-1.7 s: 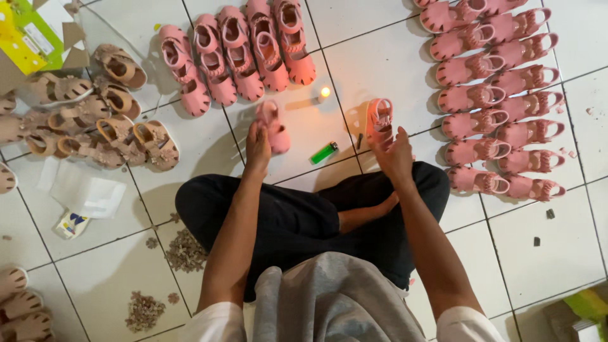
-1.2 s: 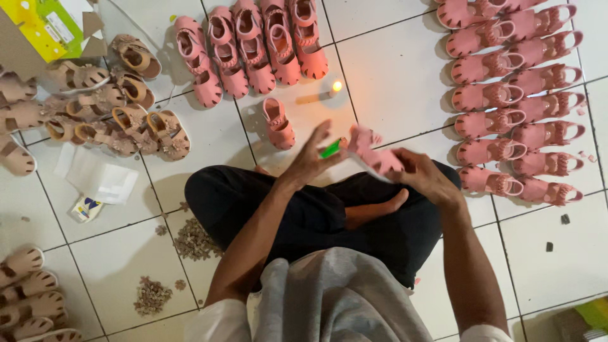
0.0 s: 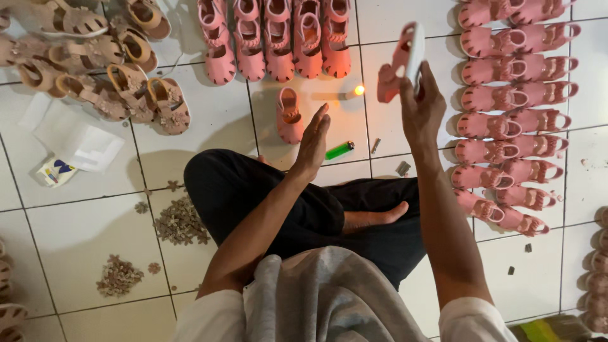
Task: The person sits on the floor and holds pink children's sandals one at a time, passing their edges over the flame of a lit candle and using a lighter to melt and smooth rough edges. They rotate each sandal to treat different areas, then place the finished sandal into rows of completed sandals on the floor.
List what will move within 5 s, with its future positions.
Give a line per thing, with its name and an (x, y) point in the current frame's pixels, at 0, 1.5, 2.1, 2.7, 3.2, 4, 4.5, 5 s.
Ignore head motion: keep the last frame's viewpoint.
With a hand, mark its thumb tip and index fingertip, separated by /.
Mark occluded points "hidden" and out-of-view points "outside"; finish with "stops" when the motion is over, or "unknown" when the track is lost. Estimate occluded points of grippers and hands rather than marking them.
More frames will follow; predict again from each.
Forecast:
pink child's sandal: (401, 65) (376, 131) (366, 78) (374, 83) (353, 140) (376, 163) (382, 156) (355, 191)
left hand: (326, 118)/(326, 105) (354, 130)/(370, 138) (343, 141)/(352, 153) (339, 139)/(350, 152) (334, 134)/(344, 120) (357, 161)/(363, 132) (367, 168)/(367, 139) (337, 150)/(370, 167)
right hand: (407, 81)/(421, 66) (405, 151)/(388, 135) (394, 73)/(382, 79) (396, 79)/(391, 77) (377, 151)/(382, 133) (386, 164)/(380, 139) (385, 159)/(387, 135) (418, 174)/(416, 153)

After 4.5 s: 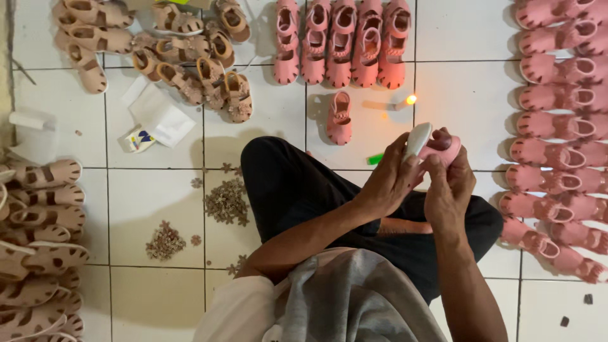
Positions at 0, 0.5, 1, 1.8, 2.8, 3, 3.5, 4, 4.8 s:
pink child's sandal: (339, 118) (339, 118) (339, 118) (339, 118) (348, 115) (362, 132) (370, 133) (373, 136) (434, 24)
pink child's sandal: (430, 149) (395, 184) (383, 223) (392, 178) (428, 183) (425, 182) (393, 190) (384, 185) (425, 69)
left hand: (414, 158)/(417, 134) (385, 143)/(416, 165) (396, 173)/(419, 219) (384, 164)/(394, 154) (355, 135)/(332, 114) (349, 120)/(343, 106) (338, 105)/(376, 112) (355, 122)/(370, 119) (334, 125)/(339, 125)
right hand: (433, 154)/(437, 133) (466, 166)/(465, 146) (413, 227)/(411, 195) (403, 179)/(414, 168) (421, 198)/(431, 186) (422, 199)/(432, 183) (390, 209)/(406, 177) (382, 188)/(410, 156) (422, 43)/(448, 6)

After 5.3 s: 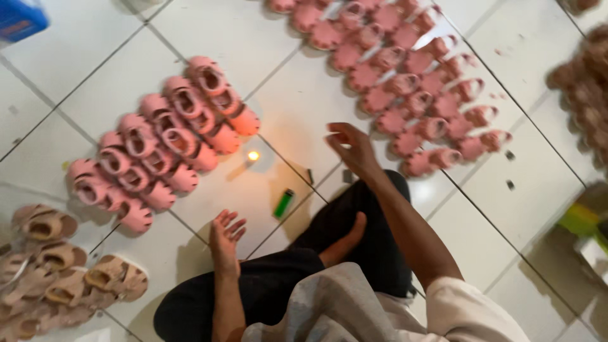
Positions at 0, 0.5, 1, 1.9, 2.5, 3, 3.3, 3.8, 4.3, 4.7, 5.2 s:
pink child's sandal: (431, 161) (433, 163) (462, 157) (260, 223) (276, 239) (314, 200) (282, 144) (269, 150) (264, 151) (277, 141) (262, 141)
pink child's sandal: (485, 144) (485, 144) (501, 141) (329, 193) (307, 166) stops
left hand: (215, 222)/(226, 211) (298, 205)/(298, 198) (284, 222)/(283, 216) (225, 219)/(265, 202) (237, 238)/(271, 214) (269, 200)/(280, 184) (230, 178)/(228, 160) (234, 175)/(231, 155) (235, 178)/(231, 158) stops
right hand: (330, 139)/(332, 127) (437, 168)/(448, 162) (466, 147)/(477, 151) (340, 182)/(330, 165) (310, 214)/(298, 215) (326, 200)/(317, 182) (292, 139)/(287, 125) (273, 147)/(271, 130) (267, 150)/(268, 131) (280, 166)/(285, 122) (279, 154)/(258, 129)

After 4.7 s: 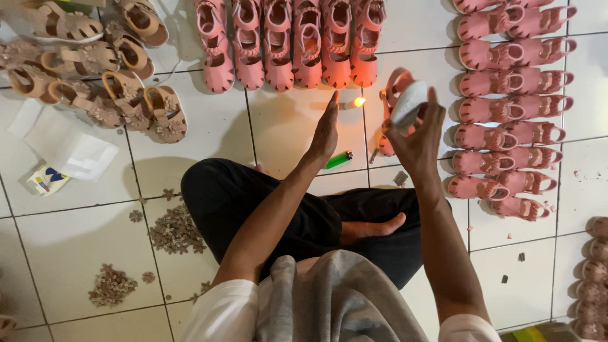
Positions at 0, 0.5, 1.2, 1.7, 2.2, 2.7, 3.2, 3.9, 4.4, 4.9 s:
pink child's sandal: (403, 102) (386, 93) (378, 100) (358, 170) (369, 210) (379, 202) (385, 216) (377, 223) (297, 134) (292, 122)
pink child's sandal: (387, 144) (387, 144) (387, 144) (387, 144) (387, 144) (387, 144) (387, 144) (387, 144) (387, 144) (383, 183)
left hand: (333, 104)/(336, 91) (326, 105)/(330, 92) (330, 109)/(331, 96) (357, 188)/(360, 165) (356, 196)/(380, 188) (364, 224)/(373, 177) (377, 250)/(382, 190) (369, 244)/(373, 195) (291, 127)/(277, 113) (333, 178)/(325, 136)
right hand: (388, 123)/(426, 91) (387, 115)/(401, 80) (378, 122)/(395, 84) (392, 171)/(393, 163) (401, 200)/(389, 198) (392, 215)/(400, 188) (385, 217)/(396, 198) (374, 221)/(380, 204) (386, 159)/(407, 143) (384, 194)/(384, 183)

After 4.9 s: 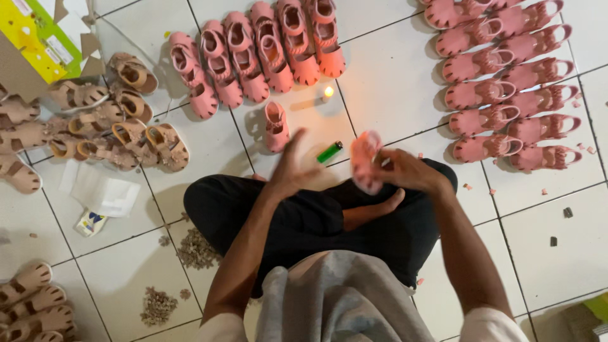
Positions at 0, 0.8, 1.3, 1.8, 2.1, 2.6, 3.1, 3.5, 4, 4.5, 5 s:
pink child's sandal: (366, 161) (364, 154) (365, 94) (324, 52) (322, 57) (321, 63) (322, 78) (337, 145) (319, 78) (321, 81) (327, 97)
left hand: (318, 168)/(302, 131) (359, 177)/(346, 146) (319, 122)/(315, 106) (304, 98)/(303, 84) (301, 102)/(303, 87) (298, 105)/(300, 91) (295, 103)/(298, 86) (341, 133)/(351, 127) (324, 133)/(345, 145) (318, 136)/(342, 148) (313, 136)/(335, 139)
right hand: (373, 173)/(374, 163) (366, 168)/(365, 154) (376, 115)/(391, 96) (340, 72)/(360, 47) (338, 80)/(358, 53) (336, 84)/(354, 54) (341, 96)/(356, 73) (366, 151)/(362, 134) (346, 76)/(345, 67) (348, 78)/(348, 68) (359, 95)/(357, 86)

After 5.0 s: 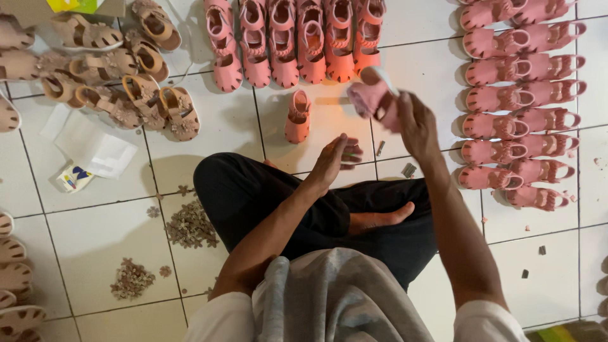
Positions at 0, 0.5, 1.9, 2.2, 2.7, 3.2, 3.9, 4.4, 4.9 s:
pink child's sandal: (298, 117) (298, 117) (298, 117) (298, 117) (300, 109) (343, 146) (353, 161) (339, 160) (303, 156)
pink child's sandal: (376, 100) (368, 164) (390, 177) (387, 174) (430, 140) (418, 137) (418, 137) (418, 137) (392, 155)
left hand: (341, 134)/(359, 142) (357, 155)/(360, 143) (372, 176)/(372, 145) (364, 170)/(365, 146) (313, 118)/(302, 99) (327, 142)/(331, 130) (344, 166)/(338, 144) (345, 173)/(332, 148) (280, 151)/(291, 131)
right hand: (402, 105)/(397, 95) (396, 165)/(393, 159) (390, 178)/(394, 151) (390, 172)/(394, 153) (424, 132)/(442, 118) (371, 153)/(357, 136) (375, 168)/(361, 155) (406, 148)/(439, 137) (389, 183)/(401, 153)

